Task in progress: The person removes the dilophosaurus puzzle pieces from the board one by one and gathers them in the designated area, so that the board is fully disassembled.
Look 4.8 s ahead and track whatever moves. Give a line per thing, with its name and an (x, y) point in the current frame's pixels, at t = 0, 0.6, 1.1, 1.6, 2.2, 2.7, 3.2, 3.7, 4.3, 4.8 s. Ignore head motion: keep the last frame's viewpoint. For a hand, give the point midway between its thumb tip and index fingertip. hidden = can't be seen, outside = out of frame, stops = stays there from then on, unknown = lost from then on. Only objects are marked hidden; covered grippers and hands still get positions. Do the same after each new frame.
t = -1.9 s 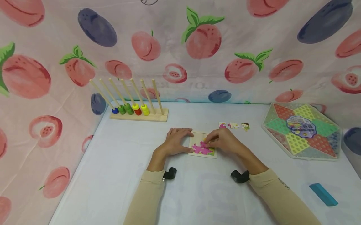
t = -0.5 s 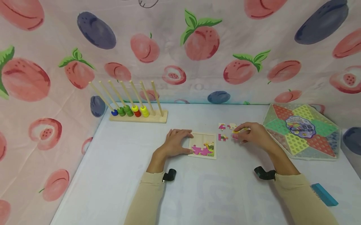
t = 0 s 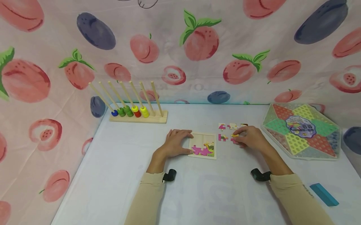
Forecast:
yellow and dark green puzzle piece: (209, 146) (209, 146) (209, 146) (209, 146) (209, 146) (210, 146) (211, 145) (210, 145) (212, 144) (227, 133)
right hand: (234, 137) (234, 136) (235, 136) (232, 135) (211, 141) (206, 148) (208, 148) (208, 148) (209, 147) (222, 136)

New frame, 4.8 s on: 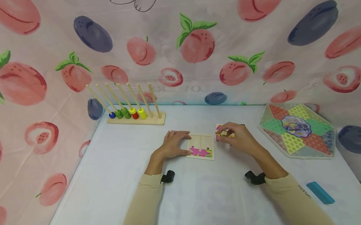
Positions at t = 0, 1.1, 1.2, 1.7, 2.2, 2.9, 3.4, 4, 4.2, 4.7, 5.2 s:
yellow and dark green puzzle piece: (224, 133) (244, 138) stops
right hand: (219, 137) (244, 138) (244, 139) (243, 139) (244, 137) (242, 134) (228, 131) (202, 143) (197, 146) (196, 150) (196, 151)

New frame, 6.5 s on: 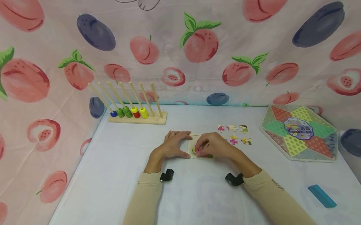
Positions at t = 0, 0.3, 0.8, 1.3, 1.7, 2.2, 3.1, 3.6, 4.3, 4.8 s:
pink and green corner puzzle piece: (197, 150) (205, 144) (224, 144) (226, 151) (224, 152) stops
right hand: (197, 151) (205, 146) (221, 145) (227, 150) (224, 151) (223, 152) (223, 149) (219, 145) (203, 149) (202, 153)

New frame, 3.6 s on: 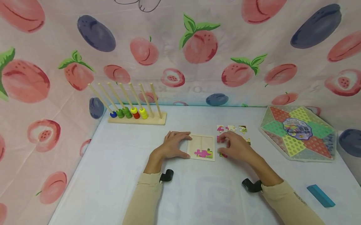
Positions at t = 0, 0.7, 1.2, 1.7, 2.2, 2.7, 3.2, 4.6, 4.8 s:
mostly pink edge puzzle piece: (201, 153) (201, 153) (201, 154) (201, 154) (202, 154) (207, 150) (231, 142) (237, 153) (237, 153)
right hand: (219, 145) (202, 149) (201, 153) (202, 155) (201, 156) (203, 153) (227, 144) (233, 154) (233, 154)

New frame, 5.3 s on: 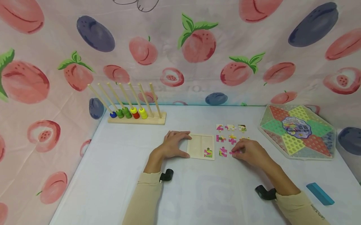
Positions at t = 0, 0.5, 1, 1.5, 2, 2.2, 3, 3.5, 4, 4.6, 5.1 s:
green, yellow and pink corner puzzle piece: (208, 153) (208, 153) (208, 153) (208, 153) (209, 153) (209, 153) (209, 152) (210, 151) (226, 138) (249, 143) hidden
right hand: (233, 154) (231, 149) (219, 146) (209, 153) (209, 157) (209, 157) (208, 158) (207, 156) (223, 141) (248, 145) unknown

